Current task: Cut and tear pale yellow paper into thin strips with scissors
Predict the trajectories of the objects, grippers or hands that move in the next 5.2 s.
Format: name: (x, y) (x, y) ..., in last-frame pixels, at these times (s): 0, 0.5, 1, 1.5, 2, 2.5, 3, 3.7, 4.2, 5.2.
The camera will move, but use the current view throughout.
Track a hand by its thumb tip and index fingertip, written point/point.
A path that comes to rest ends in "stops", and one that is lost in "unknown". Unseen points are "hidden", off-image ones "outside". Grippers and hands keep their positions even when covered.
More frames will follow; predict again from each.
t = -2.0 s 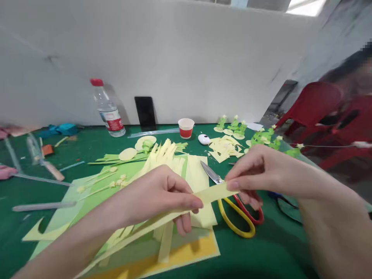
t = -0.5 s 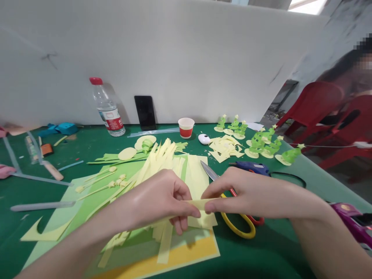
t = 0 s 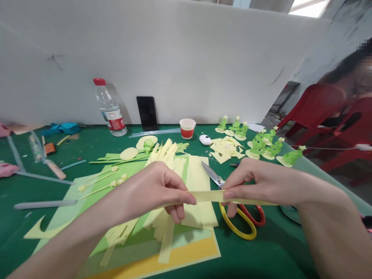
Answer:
folded pale yellow paper strip: (205, 196) (202, 206) (209, 199) (209, 187) (207, 194) (221, 180) (203, 178) (215, 190) (211, 202) (182, 188)
left hand: (199, 205)/(195, 218) (211, 209)/(201, 231) (202, 201)/(199, 224) (189, 170)/(201, 168) (197, 192)/(206, 198) (183, 156)/(184, 161) (199, 176)/(203, 190) (188, 181)/(189, 190) (197, 200)/(197, 195) (174, 188)/(170, 201)
right hand: (219, 202)/(227, 222) (197, 212)/(202, 224) (218, 202)/(241, 219) (217, 186)/(220, 201) (210, 193)/(211, 207) (225, 181)/(228, 194) (204, 179)/(205, 181) (212, 184)/(223, 194) (213, 197)/(217, 206) (222, 171)/(223, 174)

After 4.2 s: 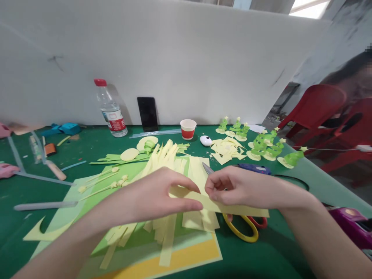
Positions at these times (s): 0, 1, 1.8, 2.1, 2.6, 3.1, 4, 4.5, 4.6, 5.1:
folded pale yellow paper strip: (213, 204) (183, 190) (200, 202) (197, 191) (190, 190) (195, 201) (187, 184) (202, 194) (204, 193) (221, 182)
left hand: (199, 202)/(199, 197) (175, 190)/(172, 203) (195, 199)/(185, 230) (180, 190)/(168, 215) (189, 188)/(180, 211) (199, 200)/(191, 225) (185, 188)/(177, 210) (195, 190)/(206, 197) (198, 190)/(208, 200) (183, 177)/(186, 186)
right hand: (215, 199)/(219, 209) (224, 173)/(225, 176) (214, 205)/(214, 209) (233, 196)/(241, 199) (215, 169)/(215, 172) (195, 197)/(196, 205) (253, 149)/(258, 161) (215, 191)/(215, 207) (210, 190)/(210, 204) (232, 182)/(234, 197)

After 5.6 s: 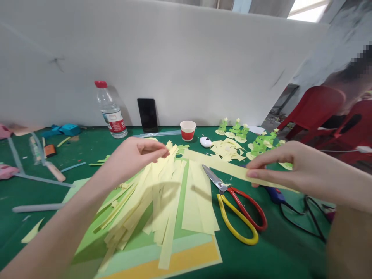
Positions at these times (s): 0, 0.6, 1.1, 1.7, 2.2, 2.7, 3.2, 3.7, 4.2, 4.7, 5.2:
folded pale yellow paper strip: (235, 170) (207, 174) (194, 166) (192, 147) (209, 150) (205, 158) (204, 160) (199, 157) (177, 166) (188, 163) (197, 161)
left hand: (172, 154)/(171, 155) (193, 176)/(200, 173) (197, 176)/(195, 166) (190, 153)/(187, 168) (204, 166)/(205, 178) (208, 179)/(201, 183) (205, 172)/(204, 187) (187, 168)/(178, 186) (198, 203)/(215, 199) (192, 204)/(212, 186) (194, 167)/(195, 153)
right hand: (239, 176)/(249, 190) (219, 173)/(232, 184) (244, 156)/(236, 158) (196, 194)/(200, 201) (193, 168)/(193, 171) (197, 164)/(186, 162) (201, 166)/(191, 162) (213, 148)/(209, 150) (205, 162)/(198, 162) (199, 163)/(187, 158) (197, 167)/(189, 178)

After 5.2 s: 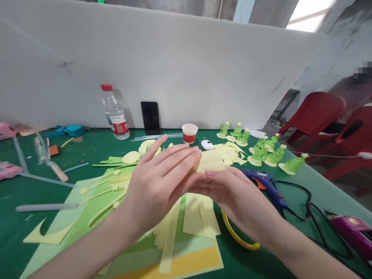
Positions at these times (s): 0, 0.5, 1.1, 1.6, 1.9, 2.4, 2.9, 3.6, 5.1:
folded pale yellow paper strip: (201, 164) (192, 169) (203, 184) (170, 211) (175, 216) (191, 209) (192, 181) (225, 150) (213, 158)
left hand: (198, 170)/(198, 156) (197, 177)/(195, 169) (202, 184)/(204, 192) (199, 180)/(205, 200) (207, 185)/(212, 206) (203, 192)/(204, 216) (205, 192)/(206, 172) (172, 169)/(187, 166) (185, 163)/(188, 182)
right hand: (201, 170)/(193, 180) (210, 170)/(210, 166) (206, 184)/(207, 192) (219, 173)/(217, 176) (204, 183)/(206, 194) (226, 162)/(233, 171) (215, 162)/(220, 164) (278, 127)/(286, 135) (271, 140)/(280, 147)

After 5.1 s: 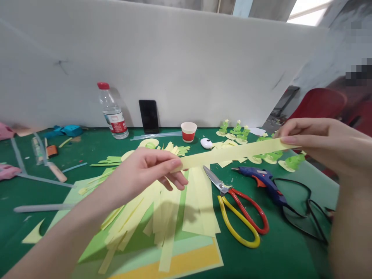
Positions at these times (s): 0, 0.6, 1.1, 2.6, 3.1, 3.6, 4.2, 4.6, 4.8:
folded pale yellow paper strip: (212, 157) (203, 177) (200, 182) (213, 190) (211, 173) (210, 180) (204, 183) (218, 174) (208, 179)
left hand: (183, 162)/(186, 181) (201, 175)/(202, 183) (196, 181)/(200, 193) (208, 188)/(214, 192) (184, 168)/(186, 174) (203, 179)/(210, 181) (195, 181)/(203, 189) (176, 156)/(177, 161) (192, 168)/(192, 170)
right hand: (271, 137)/(280, 144) (225, 165)/(230, 174) (220, 173)/(216, 168) (220, 186)/(223, 201) unknown

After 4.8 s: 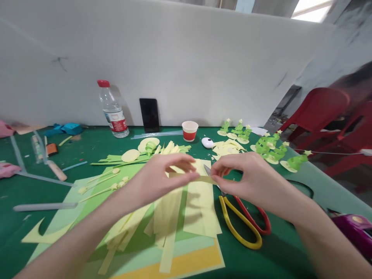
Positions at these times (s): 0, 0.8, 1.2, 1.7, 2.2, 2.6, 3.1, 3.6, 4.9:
folded pale yellow paper strip: (210, 180) (220, 192) (207, 180) (153, 160) (181, 155) (201, 170) (190, 178) (189, 170) (203, 180)
left hand: (194, 168)/(193, 170) (192, 184)/(182, 199) (167, 174)/(160, 188) (149, 163)/(143, 172) (170, 135)/(181, 163) (197, 165)/(194, 163) (188, 156)/(188, 173) (190, 161)/(190, 162) (200, 180)/(202, 196)
right hand: (217, 175)/(214, 183) (220, 186)/(224, 195) (239, 184)/(255, 191) (256, 137)/(258, 156) (189, 175)/(186, 176) (192, 171)/(190, 175) (193, 181)/(183, 181) (194, 174)/(192, 177) (217, 171)/(217, 182)

